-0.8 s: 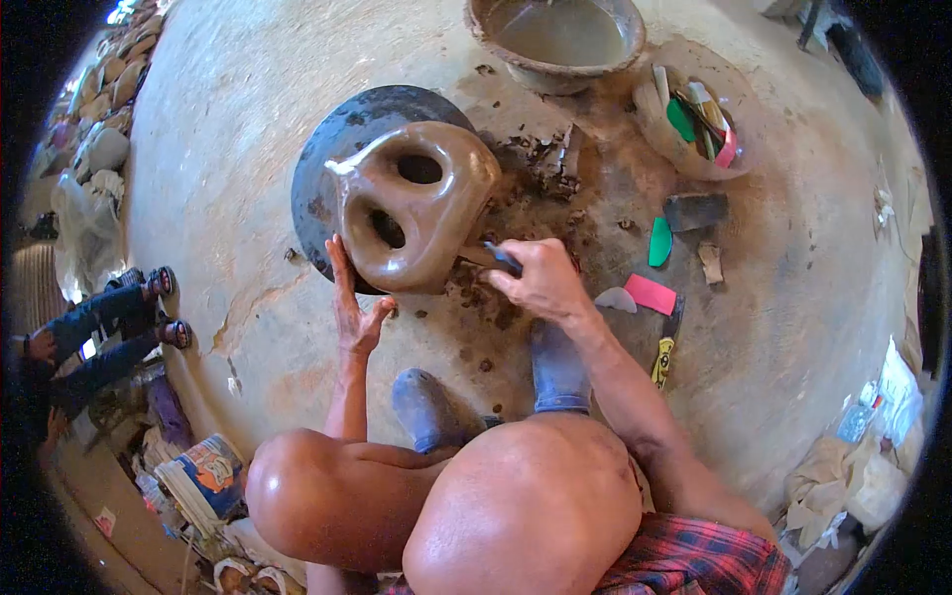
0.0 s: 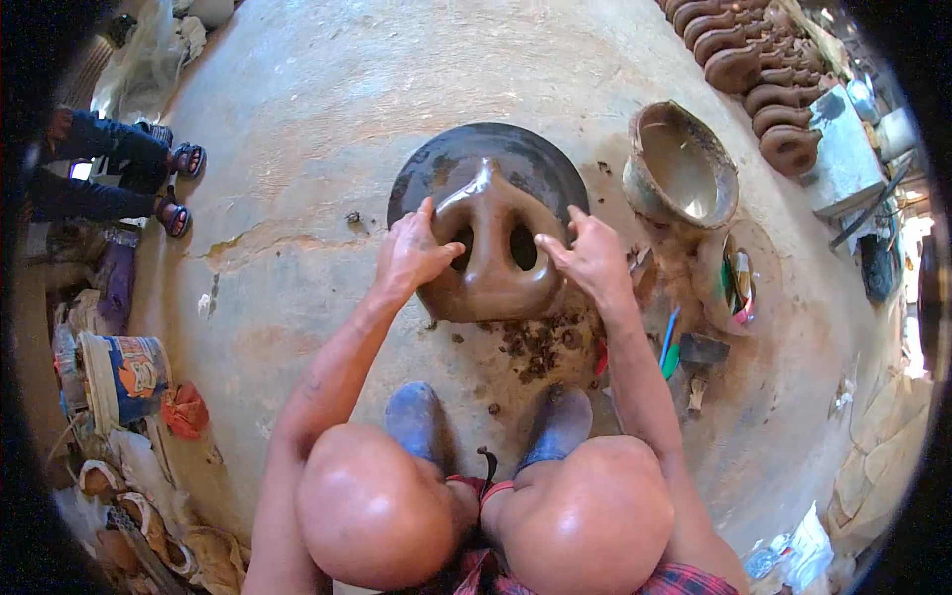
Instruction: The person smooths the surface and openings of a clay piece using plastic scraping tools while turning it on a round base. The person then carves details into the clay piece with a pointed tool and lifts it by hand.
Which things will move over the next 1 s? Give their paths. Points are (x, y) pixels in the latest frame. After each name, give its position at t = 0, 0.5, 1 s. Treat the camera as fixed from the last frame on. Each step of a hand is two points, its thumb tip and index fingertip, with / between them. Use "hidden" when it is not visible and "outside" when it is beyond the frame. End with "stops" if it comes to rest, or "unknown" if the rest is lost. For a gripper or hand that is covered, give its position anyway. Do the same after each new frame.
brown clay vase with two openings: (492, 250) (486, 246) (482, 183)
left hand: (458, 248)/(424, 201) (438, 241)/(426, 211) (423, 186)/(395, 138)
right hand: (547, 241)/(576, 215) (525, 253)/(550, 234) (537, 204)/(579, 156)

